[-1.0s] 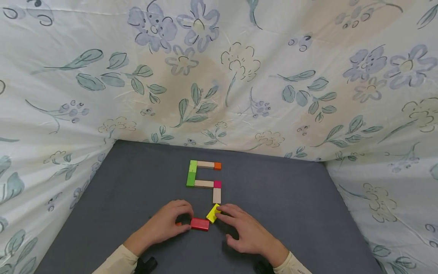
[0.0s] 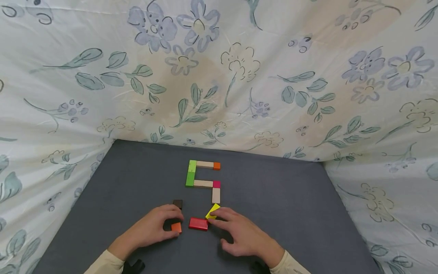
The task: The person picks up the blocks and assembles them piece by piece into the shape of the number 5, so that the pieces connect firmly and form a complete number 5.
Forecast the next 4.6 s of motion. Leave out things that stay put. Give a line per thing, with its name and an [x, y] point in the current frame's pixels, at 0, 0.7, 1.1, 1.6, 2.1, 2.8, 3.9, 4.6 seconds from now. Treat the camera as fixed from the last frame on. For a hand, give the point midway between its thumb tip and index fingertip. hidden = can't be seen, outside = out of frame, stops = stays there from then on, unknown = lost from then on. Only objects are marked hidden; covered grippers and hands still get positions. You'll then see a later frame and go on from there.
orange square block: [177, 228] [176, 228] [177, 227] [178, 225] [179, 220] [183, 216] [184, 212] [184, 212]
left hand: [184, 230] [183, 233] [184, 232] [184, 228] [185, 223] [188, 220] [189, 217] [189, 216]

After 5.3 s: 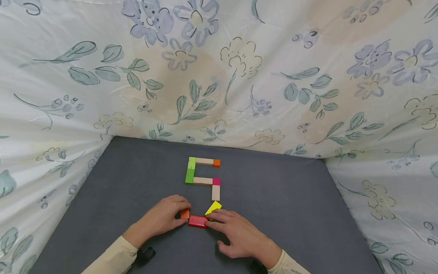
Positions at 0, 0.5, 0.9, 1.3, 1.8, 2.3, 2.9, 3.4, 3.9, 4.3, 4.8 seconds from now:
left hand: [190, 216] [188, 210] [183, 206] [176, 200] [179, 203] [179, 204] [179, 204] [179, 203] [182, 204] [185, 205] [186, 205]
right hand: [212, 233] [211, 233] [210, 231] [203, 232] [191, 235] stops

